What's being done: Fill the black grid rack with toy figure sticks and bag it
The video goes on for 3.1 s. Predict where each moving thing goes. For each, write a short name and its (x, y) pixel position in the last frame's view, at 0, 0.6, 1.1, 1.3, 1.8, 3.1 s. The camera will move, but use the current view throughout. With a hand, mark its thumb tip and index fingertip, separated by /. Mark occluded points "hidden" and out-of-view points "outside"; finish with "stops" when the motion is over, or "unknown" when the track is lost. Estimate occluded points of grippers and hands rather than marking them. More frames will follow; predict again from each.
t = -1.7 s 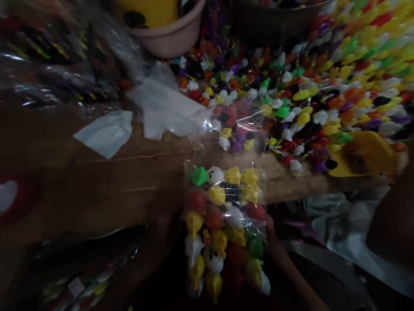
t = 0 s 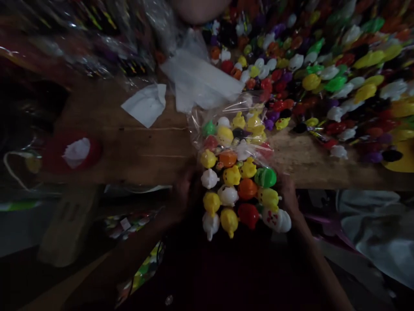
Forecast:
black rack filled with colorful toy figures: (241, 177) (231, 142) (227, 135) (224, 135) (222, 134) (229, 200)
clear plastic bag: (233, 131) (222, 102) (223, 100) (223, 103) (220, 96) (229, 170)
left hand: (201, 173)/(203, 170) (192, 136)/(190, 134) (203, 131)/(192, 108) (194, 131)/(190, 111) (184, 110)/(188, 114) (191, 218)/(184, 222)
right hand: (258, 179)/(253, 173) (262, 136)/(260, 133) (262, 125)/(259, 125) (259, 127)/(259, 127) (253, 123)/(249, 122) unknown

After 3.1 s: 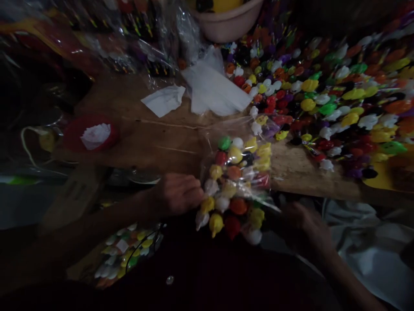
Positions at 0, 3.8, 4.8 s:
black rack filled with colorful toy figures: (235, 188) (245, 125) (248, 118)
clear plastic bag: (238, 164) (247, 113) (249, 118)
left hand: (203, 199)/(195, 203) (222, 133)/(227, 124) (269, 149)/(268, 143)

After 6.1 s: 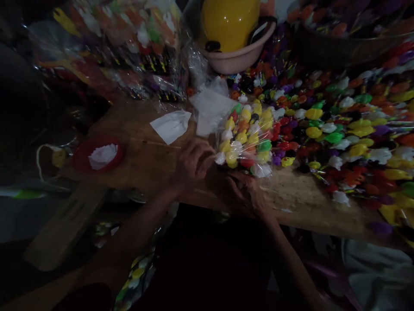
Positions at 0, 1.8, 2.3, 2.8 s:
black rack filled with colorful toy figures: (246, 138) (257, 134) (258, 126) (246, 131)
clear plastic bag: (246, 141) (261, 142) (260, 137) (246, 138)
left hand: (220, 164)/(220, 156) (261, 201)/(269, 174) (250, 173)/(263, 161) (233, 184)/(234, 156)

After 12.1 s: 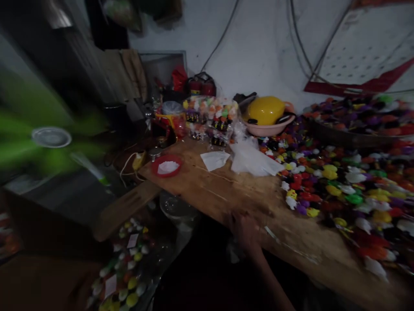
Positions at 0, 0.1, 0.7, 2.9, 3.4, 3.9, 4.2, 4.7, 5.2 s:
empty black grid rack: hidden hidden hidden hidden hidden (296, 245) (247, 218) (249, 206) (246, 198)
right hand: (231, 213)/(231, 221) (229, 215)/(230, 223) (226, 224)/(228, 231) unknown

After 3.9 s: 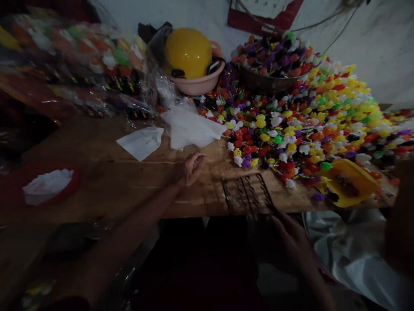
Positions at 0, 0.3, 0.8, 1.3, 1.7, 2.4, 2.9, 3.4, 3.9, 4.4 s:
empty black grid rack: (247, 195) (204, 190) (204, 177) (198, 170) (198, 170) (200, 172) (216, 188) (210, 191) (214, 192) (214, 193)
red and orange toy figure sticks: hidden hidden hidden (253, 170) (247, 173) (254, 167) (245, 166) (211, 146) (196, 154) (196, 152)
yellow toy figure stick: (237, 153) (237, 153) (237, 153) (231, 156) (233, 165) (233, 165) (233, 165) (233, 165) (233, 165) (235, 169)
left hand: (202, 158)/(204, 155) (214, 175)/(213, 160) (213, 164)/(218, 156) (231, 156)/(233, 155) (243, 157)/(243, 158) (200, 174)/(200, 170) (213, 187)/(214, 181) (202, 177)/(202, 179) (200, 164)/(195, 162) (203, 163)/(198, 159)
right hand: (256, 204)/(253, 197) (253, 170)/(252, 168) (250, 146)/(246, 145) (254, 176)/(257, 167) (253, 180)/(252, 177) (252, 179)/(247, 181) (240, 178)/(233, 179) (202, 158)/(202, 160) (200, 164)/(196, 164) (231, 162)/(225, 159)

